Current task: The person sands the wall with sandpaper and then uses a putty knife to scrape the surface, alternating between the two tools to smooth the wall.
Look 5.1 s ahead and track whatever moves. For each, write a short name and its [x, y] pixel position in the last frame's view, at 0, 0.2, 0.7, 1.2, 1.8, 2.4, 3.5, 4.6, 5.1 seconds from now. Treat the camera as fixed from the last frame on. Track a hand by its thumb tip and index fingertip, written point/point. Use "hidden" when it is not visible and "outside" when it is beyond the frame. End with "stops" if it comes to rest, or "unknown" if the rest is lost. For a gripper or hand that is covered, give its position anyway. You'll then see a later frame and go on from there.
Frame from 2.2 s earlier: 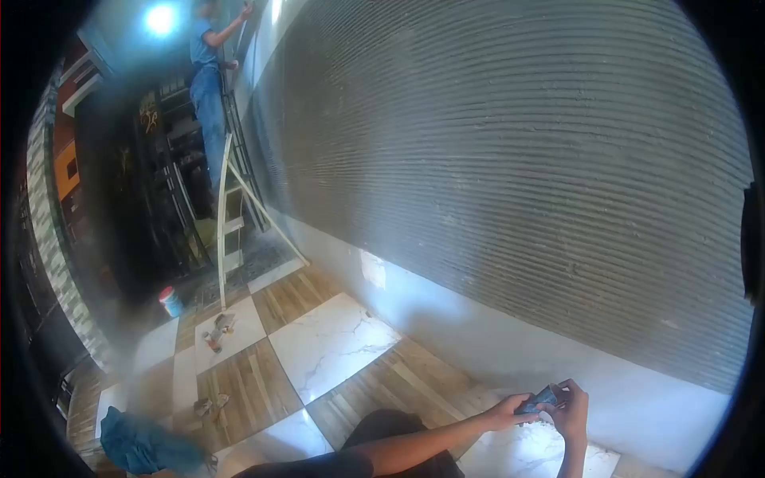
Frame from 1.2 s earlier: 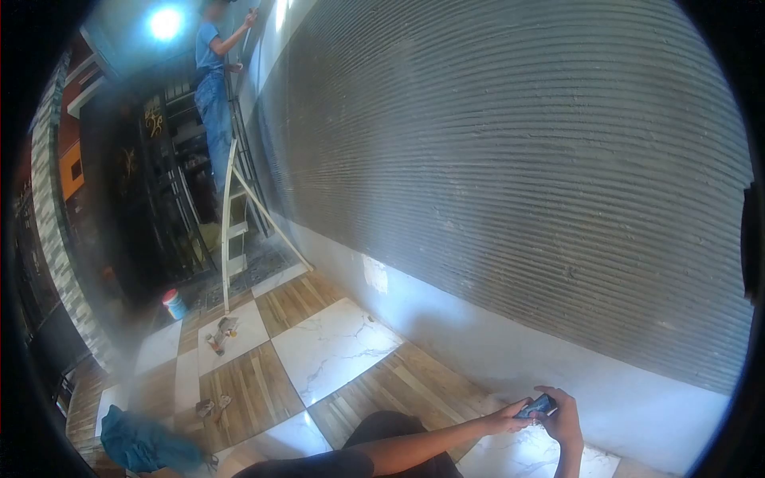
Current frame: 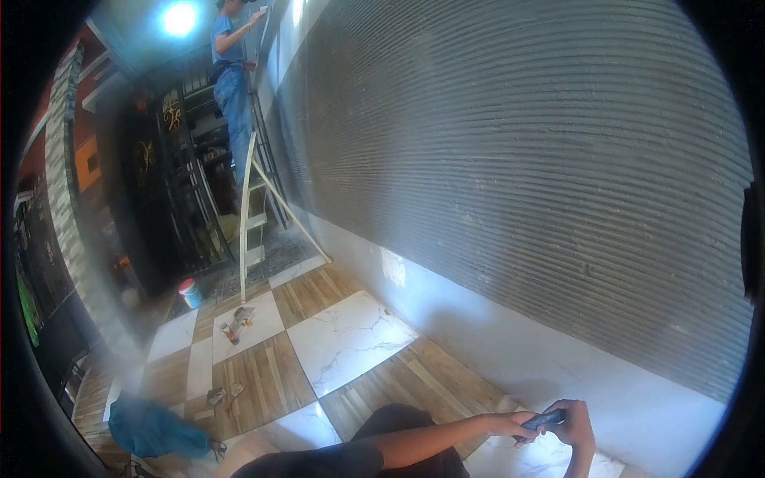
folded brown sandpaper with blue backing: [544, 421] [543, 422] [545, 425] [545, 413] [538, 413] [543, 408] [546, 401] [692, 358] [670, 380]
left hand: [539, 435]/[540, 433] [538, 434]/[543, 433] [539, 431]/[540, 434] [538, 430]/[534, 429] [531, 437]/[526, 435] [541, 397]/[545, 415] [541, 415]/[544, 401] [542, 386]/[546, 404] [541, 385]/[546, 403]
right hand: [540, 429]/[546, 416] [538, 431]/[544, 418] [540, 434]/[546, 411] [537, 434]/[546, 402] [531, 413]/[542, 408] [549, 395]/[553, 399] [552, 396]/[564, 385] [679, 377]/[687, 354] [676, 375]/[677, 380]

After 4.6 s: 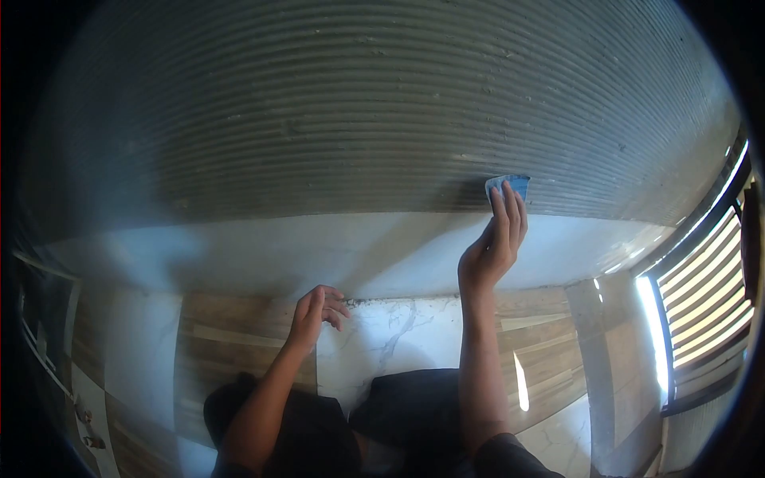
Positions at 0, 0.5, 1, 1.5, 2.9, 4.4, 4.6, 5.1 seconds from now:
folded brown sandpaper with blue backing: [507, 190] [485, 219] [472, 233] [465, 269] [495, 200] [472, 191] stops
left hand: [319, 285]/[339, 298] [317, 285]/[339, 297] [366, 433]/[346, 446] [378, 346]/[379, 339] [372, 333]/[360, 336] stops
right hand: [498, 214]/[498, 187] [491, 212]/[495, 217] [483, 209]/[489, 209] [460, 222]/[465, 209] [487, 194]/[490, 189] [476, 187]/[473, 168] stops

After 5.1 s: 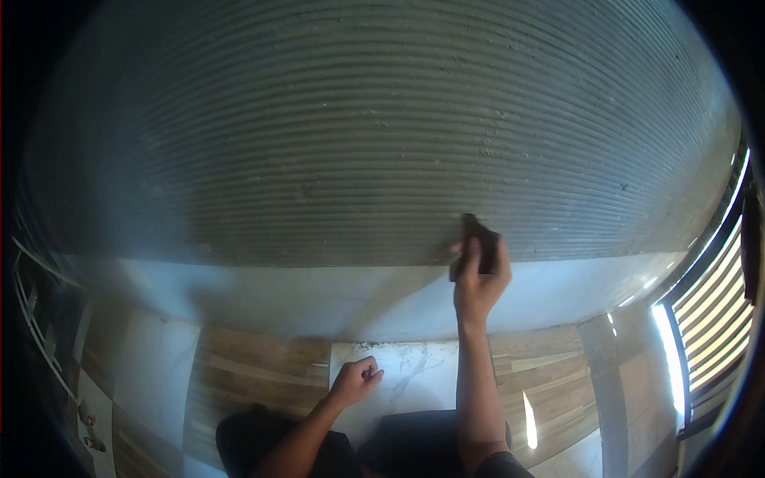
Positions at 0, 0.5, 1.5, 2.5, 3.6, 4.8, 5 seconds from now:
folded brown sandpaper with blue backing: [476, 245] [491, 243] [505, 244] [477, 244] [492, 237] [481, 238] [501, 236]
right hand: [477, 238]/[471, 227] [483, 239]/[478, 225] [494, 238]/[495, 226] [470, 231]/[478, 217] [476, 225]/[478, 218] [473, 228]/[475, 217] [486, 226]/[487, 219]

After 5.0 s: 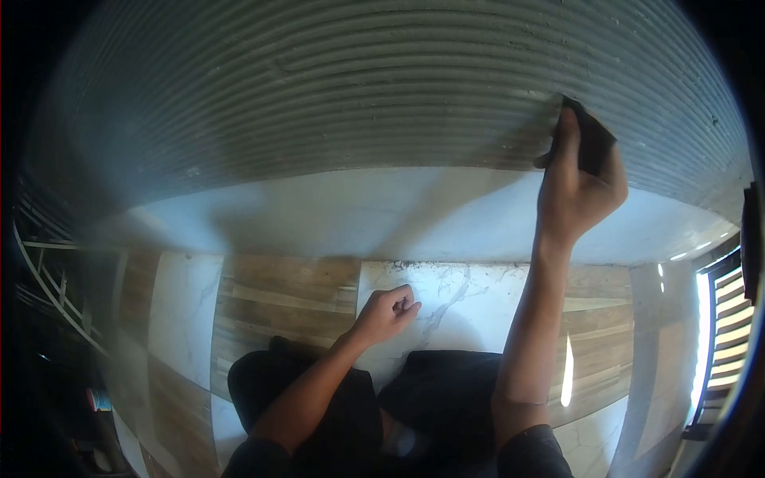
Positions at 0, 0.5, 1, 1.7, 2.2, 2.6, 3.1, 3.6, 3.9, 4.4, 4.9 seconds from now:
folded brown sandpaper with blue backing: [586, 135] [586, 150] [564, 141] [552, 138] [577, 143] [564, 141] [560, 139] [562, 140] [559, 140] [516, 129] [528, 129]
right hand: [563, 116]/[566, 107] [574, 133]/[590, 113] [565, 141]/[569, 129] [558, 133]/[557, 126] [566, 135]/[562, 128] [554, 136]/[548, 129] [550, 145]/[554, 101] [554, 146]/[554, 101] [553, 147]/[552, 101] [534, 149]/[523, 104] [541, 143]/[537, 101]

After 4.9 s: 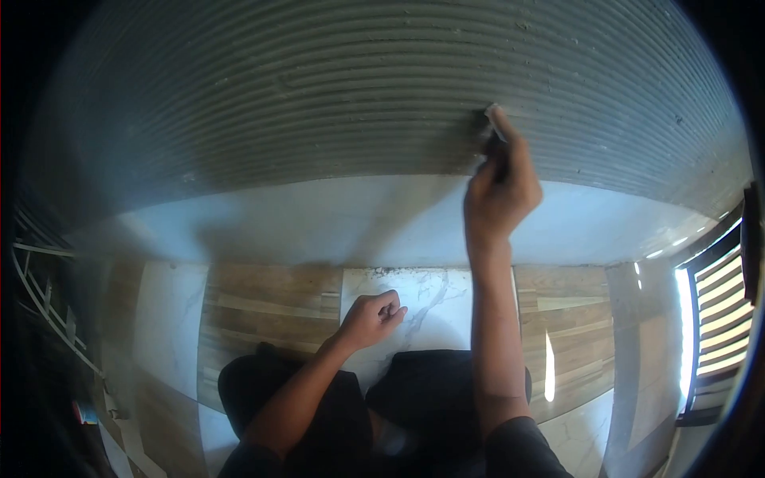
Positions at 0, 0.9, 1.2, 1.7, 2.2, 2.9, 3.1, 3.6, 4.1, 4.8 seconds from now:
folded brown sandpaper with blue backing: [496, 139] [517, 144] [477, 134] [511, 136] [499, 130] [511, 132] [529, 136] [518, 132] [535, 133] [508, 126]
right hand: [508, 150]/[503, 114] [529, 150]/[523, 114] [503, 151]/[490, 114] [517, 145]/[508, 110] [513, 144]/[498, 109] [522, 142]/[507, 109] [532, 138]/[514, 107] [515, 141]/[503, 106] [534, 131]/[516, 109] [518, 124]/[510, 111]

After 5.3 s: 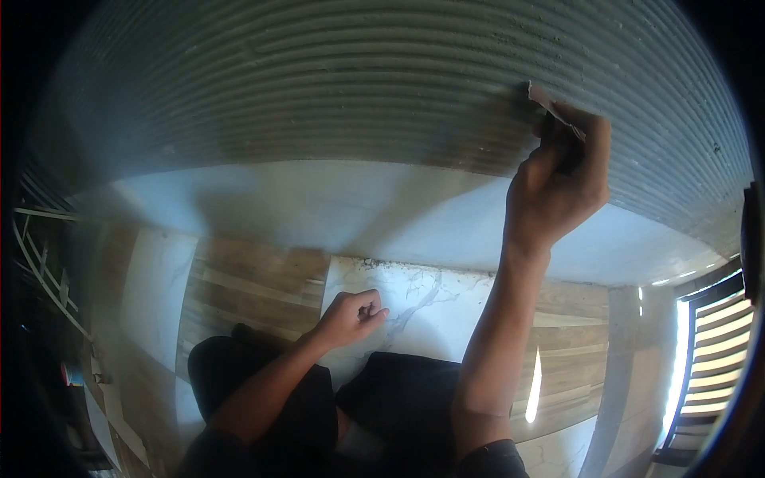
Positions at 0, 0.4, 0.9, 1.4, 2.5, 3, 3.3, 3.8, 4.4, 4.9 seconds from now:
folded brown sandpaper with blue backing: [556, 119] [472, 104] [543, 125] [570, 153] [627, 169] [611, 158] [456, 109] [589, 160] [574, 145] [598, 150]
right hand: [567, 125]/[558, 107] [518, 130]/[490, 96] [548, 125]/[533, 104] [573, 149]/[582, 140] [618, 147]/[620, 148] [604, 140]/[599, 147] [498, 134]/[502, 118] [583, 146]/[585, 148] [577, 139]/[576, 136] [599, 150]/[593, 142]

